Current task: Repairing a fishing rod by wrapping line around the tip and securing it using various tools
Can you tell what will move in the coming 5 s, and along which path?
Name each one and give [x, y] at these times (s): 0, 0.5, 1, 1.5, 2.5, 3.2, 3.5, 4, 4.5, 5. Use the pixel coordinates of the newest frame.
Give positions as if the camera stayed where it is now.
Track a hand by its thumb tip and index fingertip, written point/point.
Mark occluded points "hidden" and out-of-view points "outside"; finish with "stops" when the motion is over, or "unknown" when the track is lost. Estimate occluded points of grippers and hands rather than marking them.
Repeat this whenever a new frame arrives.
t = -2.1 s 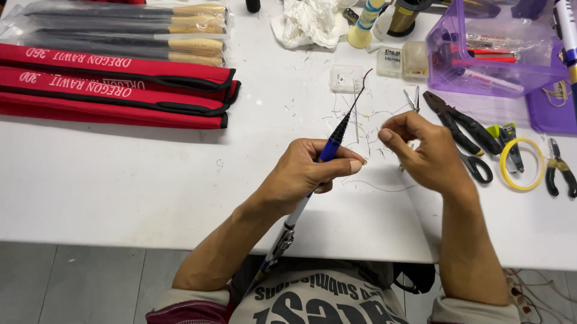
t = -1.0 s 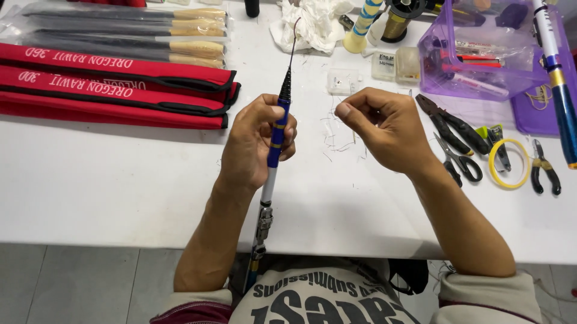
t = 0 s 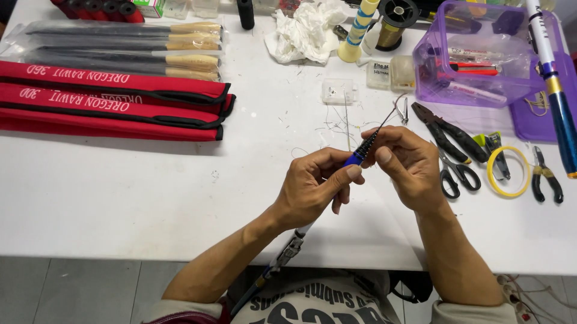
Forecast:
blue and white telescopic fishing rod: [300, 232] [306, 235] [306, 237] [307, 239] stops
left hand: [357, 169]/[362, 161] [357, 171]/[372, 169] [360, 174]/[372, 169] [362, 176]/[376, 174] [365, 179]/[377, 166] [363, 180]/[378, 166] [363, 180]/[379, 156] [363, 182]/[379, 159] stops
right hand: [378, 150]/[367, 136] [386, 155]/[368, 144] [388, 153]/[371, 143] [399, 146]/[381, 141] [388, 159]/[375, 156] [392, 160]/[373, 157] [393, 158]/[373, 149] [396, 158]/[379, 150] [399, 158]/[384, 155] [403, 159]/[385, 155]

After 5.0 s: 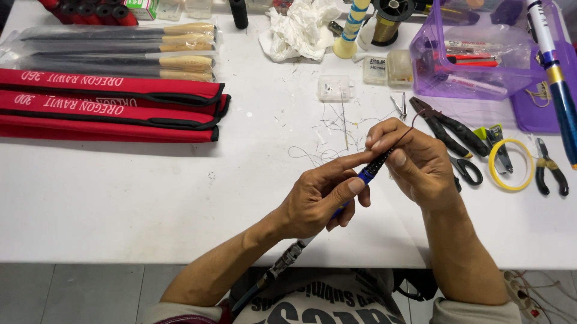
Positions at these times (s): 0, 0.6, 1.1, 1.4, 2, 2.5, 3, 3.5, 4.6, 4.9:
blue and white telescopic fishing rod: [303, 241] [304, 243] [304, 243] [304, 244] [302, 237] [289, 225] [280, 202] [283, 137] [514, 66] [538, 46]
left hand: [356, 181]/[375, 152] [358, 183]/[377, 155] [359, 183]/[377, 156] [360, 185]/[378, 156] [352, 173]/[367, 145] [327, 141]/[342, 127] [304, 105]/[318, 96] [311, 7]/[310, 9] [289, 166]/[290, 166] [277, 209]/[279, 205]
right hand: [397, 153]/[379, 149] [400, 152]/[387, 149] [402, 151]/[389, 150] [397, 158]/[390, 154] [428, 129]/[370, 123] [395, 124]/[354, 130] [346, 149]/[325, 161] [292, 230]/[275, 217] [497, 156]/[495, 146] [521, 131]/[540, 115]

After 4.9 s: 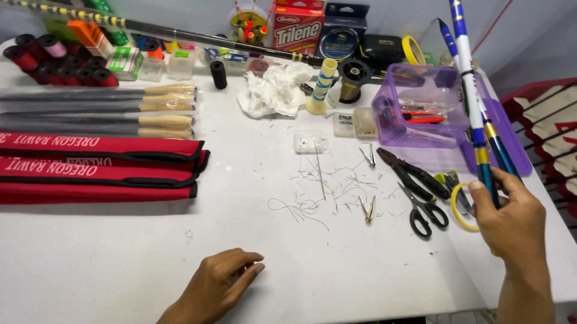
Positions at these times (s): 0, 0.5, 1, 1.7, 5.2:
blue and white telescopic fishing rod: [474, 112] [451, 110] [455, 110] [455, 111] [456, 117]
right hand: [474, 182]/[486, 168] [462, 170]/[473, 157] [468, 172]/[475, 159] [468, 169]/[481, 151] [344, 249]/[345, 245]

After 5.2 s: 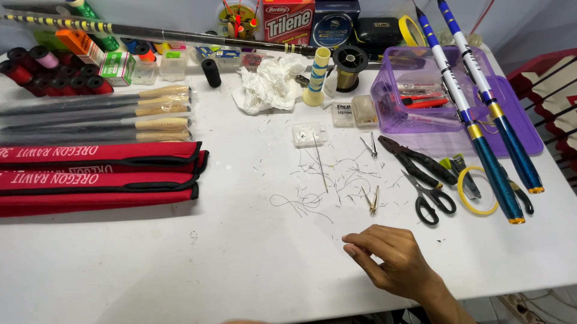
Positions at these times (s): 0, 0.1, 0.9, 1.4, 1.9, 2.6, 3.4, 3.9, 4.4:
black thread spool: [211, 73] [211, 73] [211, 73] [211, 73] [206, 73] [287, 190] [302, 188] [288, 186] [272, 179]
right hand: [347, 246]/[347, 242] [344, 244]/[345, 241] [285, 230]/[286, 220] [216, 87]/[212, 63] [203, 75]/[210, 64] [282, 191]/[286, 175] [339, 186]/[312, 171] [324, 196]/[316, 192] [320, 185]/[319, 170]

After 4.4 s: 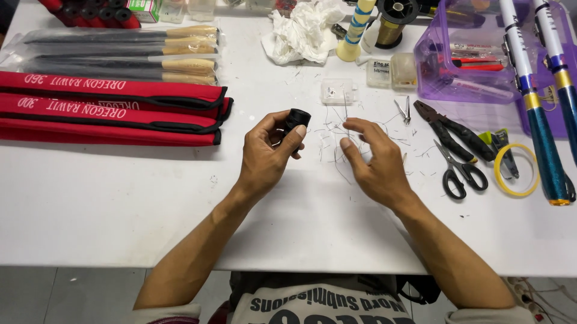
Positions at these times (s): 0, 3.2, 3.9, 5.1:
black thread spool: [294, 127] [197, 199] stops
left hand: [302, 129]/[299, 116] [202, 208]/[203, 185] [203, 199]/[204, 182] [203, 201]/[204, 183]
right hand: [344, 138]/[344, 123] outside outside unknown

